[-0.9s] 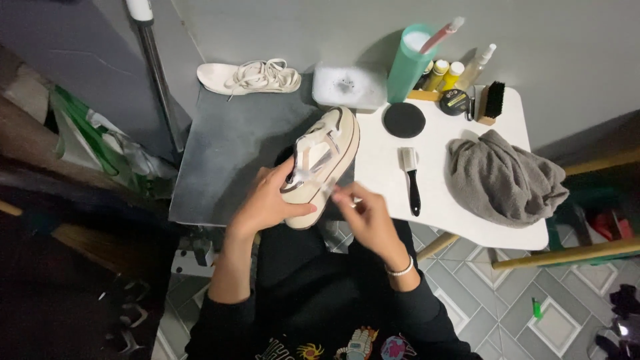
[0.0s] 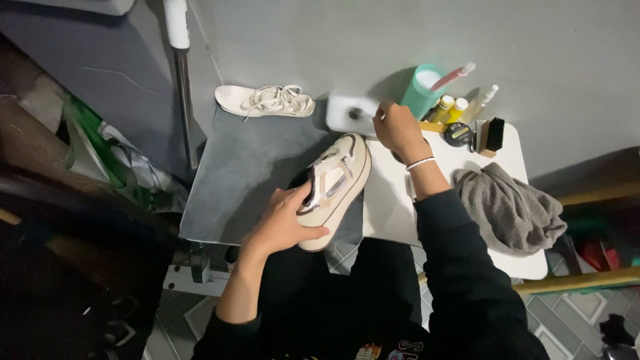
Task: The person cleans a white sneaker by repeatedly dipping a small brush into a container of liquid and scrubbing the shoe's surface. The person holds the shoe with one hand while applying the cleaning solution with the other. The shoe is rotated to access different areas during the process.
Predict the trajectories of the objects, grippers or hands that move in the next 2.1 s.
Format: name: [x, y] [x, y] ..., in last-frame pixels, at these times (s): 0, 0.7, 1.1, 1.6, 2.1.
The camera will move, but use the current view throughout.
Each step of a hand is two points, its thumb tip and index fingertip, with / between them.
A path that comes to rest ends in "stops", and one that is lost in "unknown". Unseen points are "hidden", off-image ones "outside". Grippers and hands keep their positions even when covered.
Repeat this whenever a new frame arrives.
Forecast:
small clear toothbrush: [370, 116] [347, 205] [359, 200] [355, 199] [336, 213]
right hand: [380, 120]/[380, 118] [359, 216]/[355, 216] [370, 211]/[368, 214] [367, 211]/[368, 216] [347, 222]/[347, 227]

